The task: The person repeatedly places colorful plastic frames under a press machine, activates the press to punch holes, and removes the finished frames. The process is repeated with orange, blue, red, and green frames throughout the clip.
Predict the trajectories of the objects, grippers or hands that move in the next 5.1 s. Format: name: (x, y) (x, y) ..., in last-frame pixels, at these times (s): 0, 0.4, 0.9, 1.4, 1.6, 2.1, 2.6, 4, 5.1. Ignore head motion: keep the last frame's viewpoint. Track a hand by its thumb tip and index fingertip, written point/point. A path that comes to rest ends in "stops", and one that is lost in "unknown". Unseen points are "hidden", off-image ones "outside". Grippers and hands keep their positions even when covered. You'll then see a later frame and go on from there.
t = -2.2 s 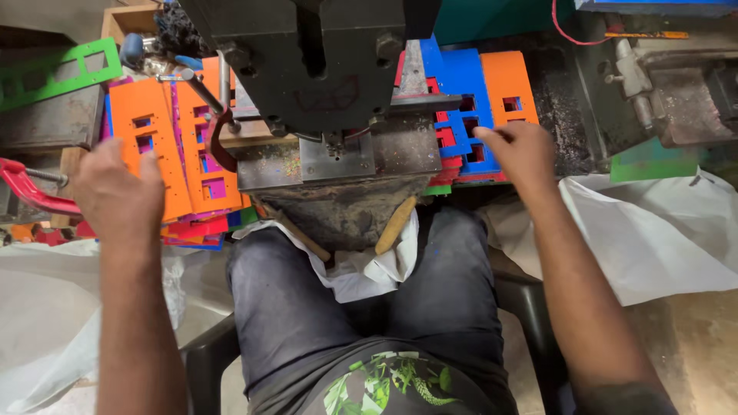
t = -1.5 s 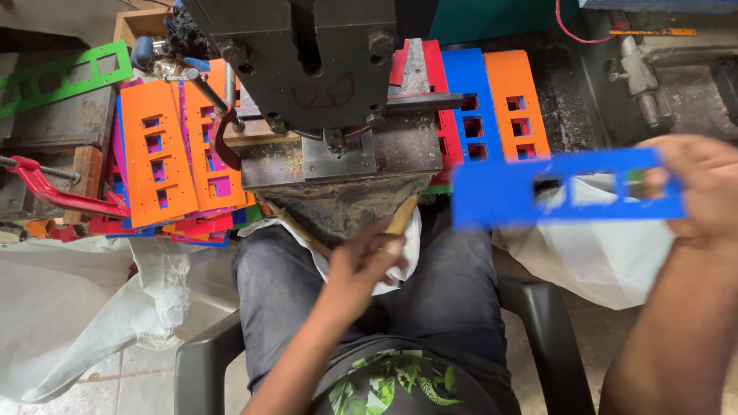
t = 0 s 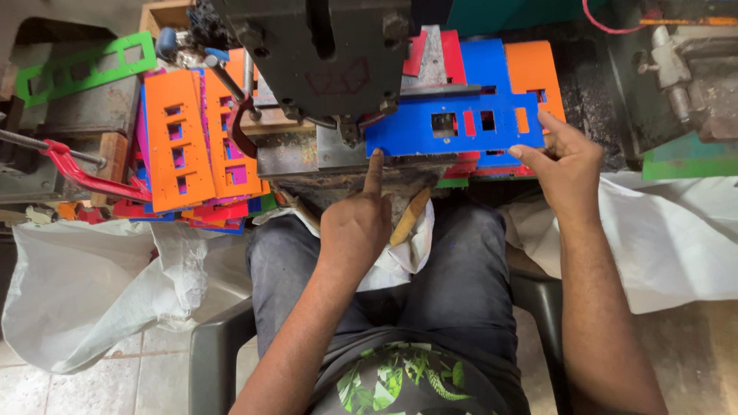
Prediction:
blue plastic frame: (454, 123) (454, 125) (453, 126) (454, 126) (454, 126) (390, 131) stops
left hand: (388, 204)/(371, 151) (388, 203)/(372, 151) (387, 204)/(372, 153) (389, 204)/(372, 153) (390, 204)/(373, 153) (324, 208)/(309, 157) stops
right hand: (515, 149)/(538, 110) (517, 151)/(540, 113) (518, 152)/(540, 113) (518, 152)/(540, 115) (519, 152)/(541, 116) (453, 154)/(475, 116) stops

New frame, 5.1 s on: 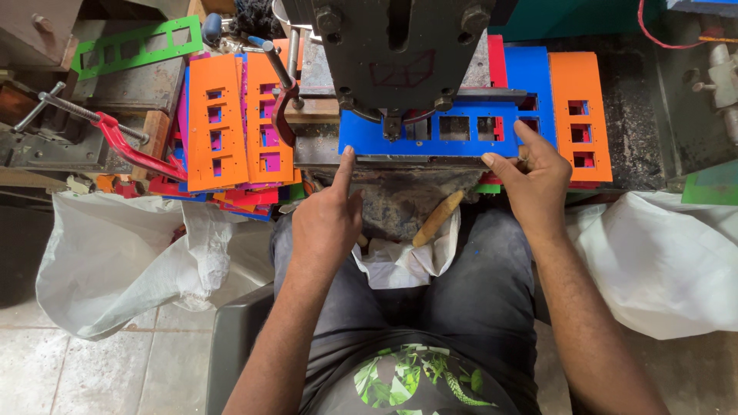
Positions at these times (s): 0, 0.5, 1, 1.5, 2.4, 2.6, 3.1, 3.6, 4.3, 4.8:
blue plastic frame: (428, 129) (428, 129) (429, 128) (429, 128) (430, 128) (430, 128) (379, 232) (244, 123) (272, 118) (272, 118)
red plastic frame: (497, 71) (497, 71) (497, 71) (497, 71) (497, 71) (497, 71) (497, 71) (497, 71) (497, 71) (538, 91)
left hand: (358, 199)/(346, 148) (343, 173)/(333, 154) (343, 155)/(332, 140) (343, 148)/(335, 134) (341, 141)/(342, 131) (343, 141)/(342, 130) (279, 214)/(284, 201) (184, 152)/(172, 132) (283, 181)/(287, 160) (288, 208)/(282, 189)
right hand: (490, 157)/(513, 119) (492, 156)/(512, 118) (493, 154)/(513, 119) (495, 153)/(514, 117) (495, 153)/(512, 117) (497, 153)/(515, 117) (460, 261)/(450, 257) (279, 195)/(274, 197) (541, 172)/(549, 165) (567, 128)/(578, 130)

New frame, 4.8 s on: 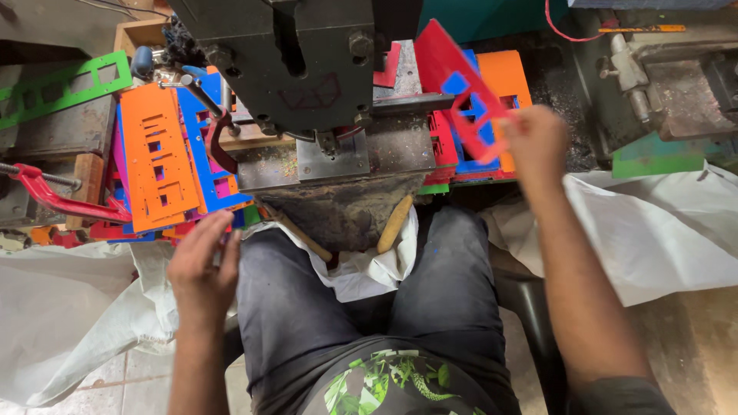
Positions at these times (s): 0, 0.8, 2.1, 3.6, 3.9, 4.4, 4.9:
red plastic frame: (466, 92) (447, 186) (393, 185) (364, 140) stops
left hand: (238, 234)/(228, 217) (374, 212)/(388, 216) (319, 225)/(309, 213) (324, 219)/(307, 162) stops
right hand: (502, 122)/(513, 123) (538, 198)/(544, 160) (470, 206)/(468, 184) (435, 160)/(441, 135) stops

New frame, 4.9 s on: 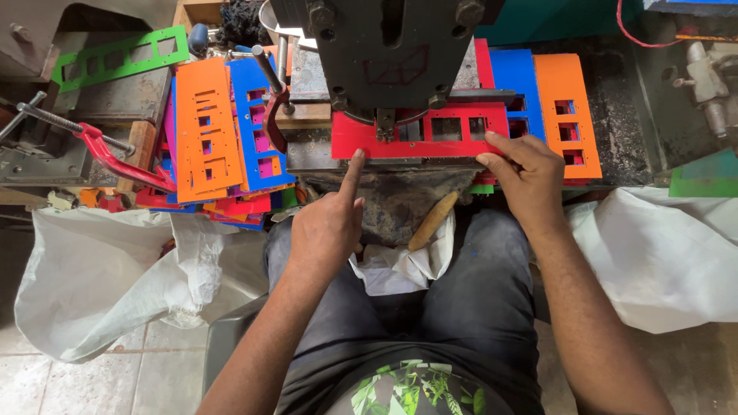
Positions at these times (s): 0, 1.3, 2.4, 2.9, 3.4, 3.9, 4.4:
red plastic frame: (420, 130) (420, 133) (420, 132) (420, 129) (420, 130) (420, 130) (416, 175)
left hand: (361, 207)/(353, 150) (360, 208)/(353, 150) (359, 205)/(354, 149) (361, 202)/(356, 147) (361, 202)/(355, 146) (361, 202)/(355, 147) (355, 220)/(340, 199)
right hand: (480, 157)/(489, 134) (482, 159)/(490, 136) (482, 158)/(490, 135) (483, 157)/(491, 130) (483, 156)/(490, 128) (483, 156)/(488, 132) (486, 210)/(489, 185)

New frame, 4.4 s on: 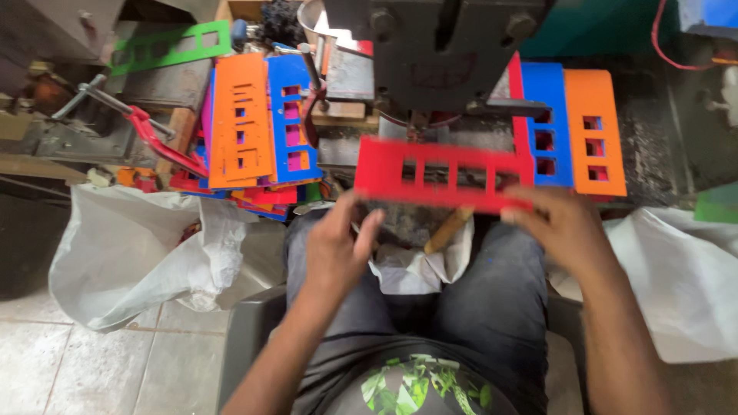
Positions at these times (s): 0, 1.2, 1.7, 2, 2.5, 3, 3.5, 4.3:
red plastic frame: (444, 176) (240, 126) stops
red plastic frame: (519, 115) (518, 114) (671, 158) (543, 207) (511, 149) (506, 135) stops
left hand: (378, 217)/(365, 196) (286, 155)/(270, 142) (459, 230)/(462, 213) (462, 206)/(473, 208) (446, 193)/(431, 177) (431, 211)/(426, 156) stops
right hand: (507, 217)/(511, 193) (529, 150)/(540, 152) outside (636, 208)/(640, 181) (574, 180)/(583, 162) (563, 166)/(583, 137) (560, 163)/(589, 129) (562, 164)/(592, 131)

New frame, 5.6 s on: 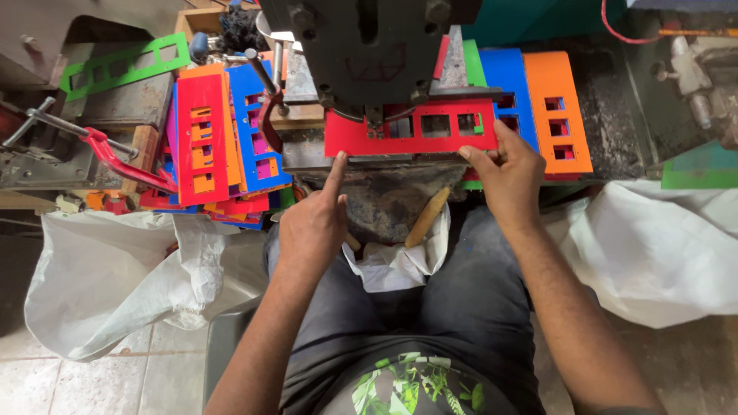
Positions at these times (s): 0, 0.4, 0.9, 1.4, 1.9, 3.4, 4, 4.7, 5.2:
left hand: (344, 203)/(337, 153) (348, 207)/(340, 156) (351, 209)/(341, 157) (350, 210)/(341, 157) (351, 210)/(342, 157) (351, 210)/(342, 158) (348, 198)/(338, 154) (326, 145)/(333, 168) (330, 146)/(340, 161)
right hand: (462, 149)/(478, 116) (469, 150)/(490, 121) (473, 151)/(496, 122) (475, 151)/(499, 123) (474, 151)/(500, 123) (473, 151)/(497, 124) (476, 150)/(498, 118) (493, 120)/(498, 107) (490, 123)/(502, 102)

